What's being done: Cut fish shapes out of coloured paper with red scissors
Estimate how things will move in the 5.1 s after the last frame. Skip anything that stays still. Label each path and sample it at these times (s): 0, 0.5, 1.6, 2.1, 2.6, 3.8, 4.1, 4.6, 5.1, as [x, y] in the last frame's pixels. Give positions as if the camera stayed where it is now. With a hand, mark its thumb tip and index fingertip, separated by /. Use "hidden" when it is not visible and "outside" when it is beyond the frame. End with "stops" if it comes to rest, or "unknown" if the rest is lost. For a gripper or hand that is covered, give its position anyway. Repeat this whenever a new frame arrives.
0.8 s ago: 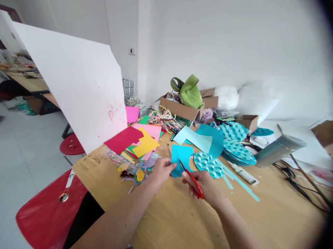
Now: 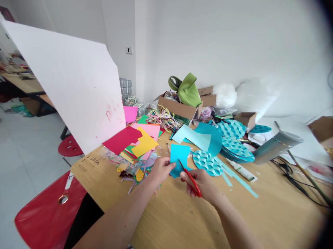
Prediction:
red scissors: [191, 181] [189, 181] [193, 181] [198, 184] [200, 189] [211, 182] [203, 185] [203, 191] [205, 195]
small blue paper piece: [179, 158] [180, 161] [180, 164] [178, 172] [177, 179] [184, 195] stops
left hand: [178, 164]/[174, 169] [176, 161]/[175, 167] [179, 164]/[176, 170] [182, 171]/[176, 175] [182, 180]/[177, 181] [182, 165]/[180, 162] [186, 170]/[185, 163] [189, 175]/[187, 173] [185, 181]/[183, 180]
right hand: [178, 173]/[186, 186] [177, 171]/[181, 185] [183, 170]/[184, 185] [186, 180]/[192, 190] [187, 187]/[199, 198] [210, 169]/[198, 187] [199, 175]/[192, 190] [197, 183]/[194, 200] [202, 186]/[195, 207]

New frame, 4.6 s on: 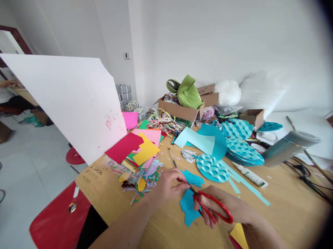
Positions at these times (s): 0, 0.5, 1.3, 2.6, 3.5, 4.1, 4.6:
red scissors: [207, 203] [210, 209] [209, 211] [188, 223] stops
left hand: [191, 186]/[188, 184] [187, 192]/[185, 191] [183, 195]/[183, 195] [175, 162]/[173, 171] [180, 167]/[179, 179] [183, 170]/[181, 182] [181, 168]/[180, 181]
right hand: [199, 197]/[198, 214] [204, 201]/[199, 222] [203, 204]/[196, 231] [199, 152]/[202, 156] [196, 136]/[196, 134] [187, 127]/[188, 125] [169, 123]/[170, 122]

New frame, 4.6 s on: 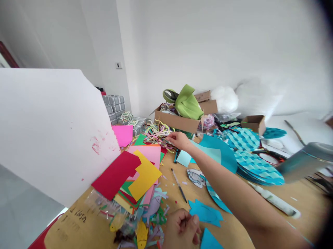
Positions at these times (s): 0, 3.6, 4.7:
large turquoise paper sheet: [222, 149] [192, 188] [198, 188]
pale blue paper sheet: [203, 156] [179, 221] [185, 224]
left hand: [197, 213]/[196, 230] [156, 190]/[155, 195] [163, 190]/[161, 196]
right hand: [169, 138]/[170, 137] [197, 199]/[202, 203] [202, 193]/[200, 188]

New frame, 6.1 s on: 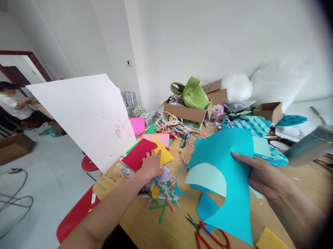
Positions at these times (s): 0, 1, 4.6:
large turquoise paper sheet: [229, 166] [235, 184] hidden
pale blue paper sheet: [207, 178] [224, 210] hidden
stack of red, yellow and pink paper: [148, 150] [150, 146] [144, 145]
left hand: [163, 167]/[160, 150] [154, 159]/[154, 157] [151, 154]/[155, 154]
right hand: [229, 156]/[225, 148] [232, 186]/[236, 180] [157, 144]/[157, 144]

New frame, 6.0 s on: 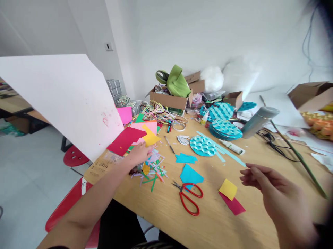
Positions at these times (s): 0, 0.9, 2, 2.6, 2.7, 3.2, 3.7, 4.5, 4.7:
pile of paper strips and cutouts: [150, 169] [150, 169] [147, 166] [147, 165] [147, 165] [147, 165] [146, 165] [142, 169] [143, 169]
left hand: [152, 154]/[155, 145] [154, 158]/[155, 148] [141, 156]/[147, 150] [143, 157]/[146, 149] [143, 156]/[146, 148] [142, 153]/[145, 145] [141, 150]/[144, 143] [141, 156]/[142, 151] [140, 155]/[142, 152]
right hand: [250, 167]/[244, 167] [210, 161]/[207, 162] [149, 167]/[149, 158] [149, 171]/[149, 160] [149, 171]/[149, 161] [149, 171]/[149, 161] [147, 165]/[143, 159] [147, 164]/[146, 166] [150, 162]/[147, 162]

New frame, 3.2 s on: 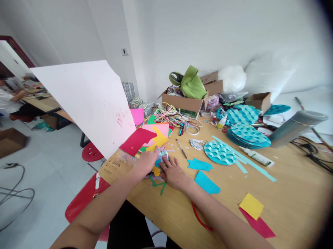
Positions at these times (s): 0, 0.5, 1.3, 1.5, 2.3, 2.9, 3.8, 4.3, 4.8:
pile of paper strips and cutouts: [158, 167] [157, 168] [153, 171] [154, 172] [157, 169] stops
dark red wavy paper cutout: hidden hidden hidden hidden [154, 168] [177, 144] [211, 153] [209, 156] [207, 158]
blue paper fish: hidden hidden hidden hidden [160, 166] [171, 149] [198, 156] [191, 157] [188, 158]
left hand: [153, 155]/[156, 147] [153, 152]/[156, 145] [152, 157]/[154, 153] [152, 156]/[153, 154] [152, 160]/[157, 158] [151, 164]/[155, 162] [201, 159]/[203, 156] [190, 156]/[191, 159] [190, 157]/[190, 161]
right hand: [160, 174]/[160, 163] [158, 168]/[154, 161] [158, 167]/[157, 168] [161, 165]/[158, 164] [163, 159]/[159, 161] [175, 150]/[175, 150] [210, 161]/[207, 160] [205, 161]/[204, 161] [201, 162]/[200, 163]

